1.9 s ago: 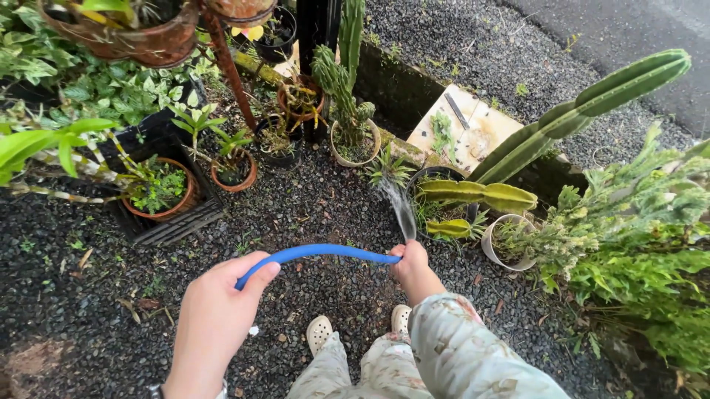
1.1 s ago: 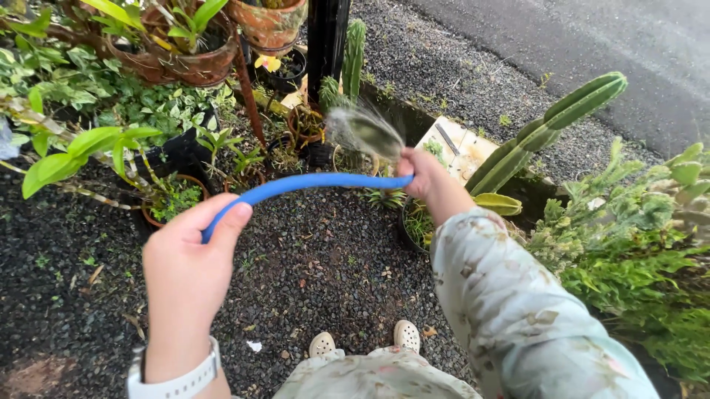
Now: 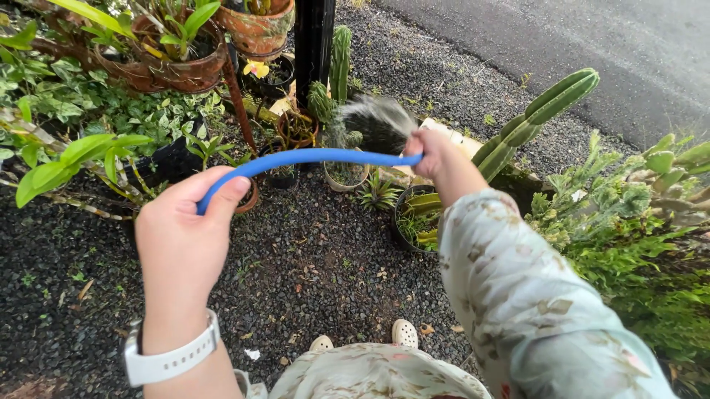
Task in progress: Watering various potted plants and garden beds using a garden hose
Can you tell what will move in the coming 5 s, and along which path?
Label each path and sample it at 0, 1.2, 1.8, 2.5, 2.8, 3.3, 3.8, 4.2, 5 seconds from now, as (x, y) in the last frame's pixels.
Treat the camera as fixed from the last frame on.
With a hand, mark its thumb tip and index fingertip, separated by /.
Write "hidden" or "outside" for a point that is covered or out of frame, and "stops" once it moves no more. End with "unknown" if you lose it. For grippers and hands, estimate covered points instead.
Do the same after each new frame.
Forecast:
blue garden hose: (305, 156) (327, 211) (312, 211) (324, 218) (377, 229) (389, 226) (428, 240) (482, 225) (410, 297)
left hand: (242, 183)/(241, 171) (287, 215)/(284, 212) (272, 214)/(269, 212) (291, 216)/(287, 216) (348, 216)/(346, 218) (370, 213)/(367, 216) (405, 241)/(401, 236) (418, 248)/(414, 236) (399, 325)/(389, 312)
right hand: (414, 134)/(407, 136) (415, 217)/(413, 219) (396, 227)/(394, 229) (414, 242)/(411, 242) (452, 276)/(452, 279) (452, 281)/(445, 279) (505, 282)/(506, 279) (638, 211)/(636, 208) (478, 329)/(478, 330)

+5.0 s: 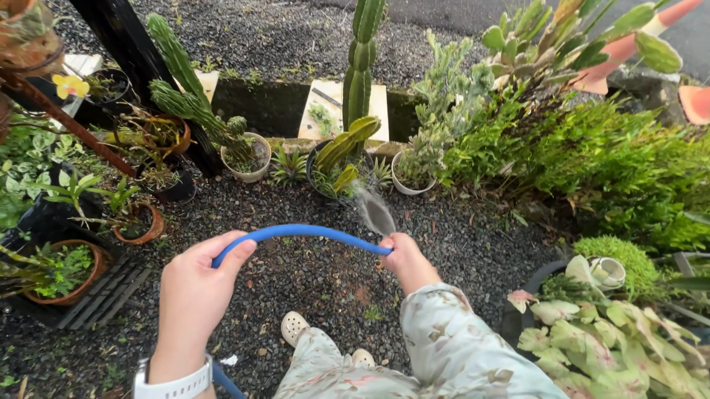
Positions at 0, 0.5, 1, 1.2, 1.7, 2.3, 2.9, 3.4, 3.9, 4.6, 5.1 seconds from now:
blue garden hose: (301, 229) (295, 236) (301, 236) (299, 238) (300, 231) (316, 226) (317, 231) (295, 232) (305, 225) (334, 216) (344, 236)
left hand: (250, 243)/(247, 239) (251, 243)/(247, 241) (259, 245)/(256, 241) (260, 247)/(256, 243) (262, 240)/(258, 236) (277, 234)/(273, 228) (279, 237)/(277, 232) (254, 244)/(250, 239) (257, 245)/(254, 235) (271, 231)/(266, 221) (304, 248)/(300, 241)
right hand: (393, 235)/(392, 235) (383, 251)/(376, 249) (388, 253)/(381, 251) (386, 254)/(376, 255) (383, 253)/(374, 254) (402, 243)/(404, 245) (405, 248)/(407, 251) (383, 252)/(375, 253) (414, 233)/(415, 225) (471, 199)/(469, 195) (443, 250)/(442, 246)

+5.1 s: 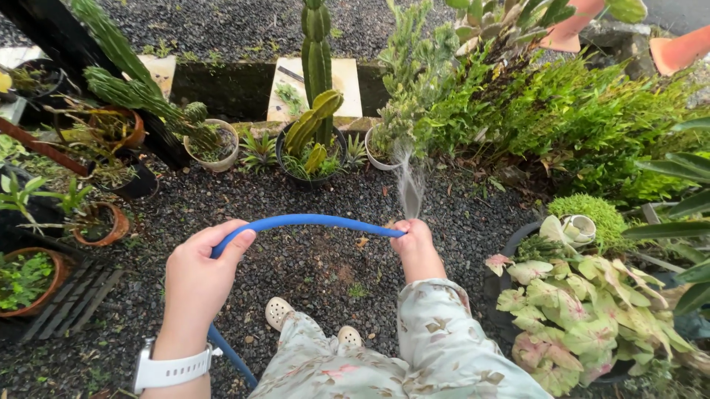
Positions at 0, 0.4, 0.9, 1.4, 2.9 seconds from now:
blue garden hose: (304, 218) (317, 228) (301, 223) (299, 177) (333, 10)
left hand: (249, 234)/(247, 228) (270, 240)/(267, 232) (249, 233)/(248, 227) (242, 167)/(239, 164) outside
right hand: (413, 223)/(411, 219) (416, 234)/(416, 232) (409, 222)/(403, 217) (402, 207)/(398, 204) (486, 51)/(480, 53)

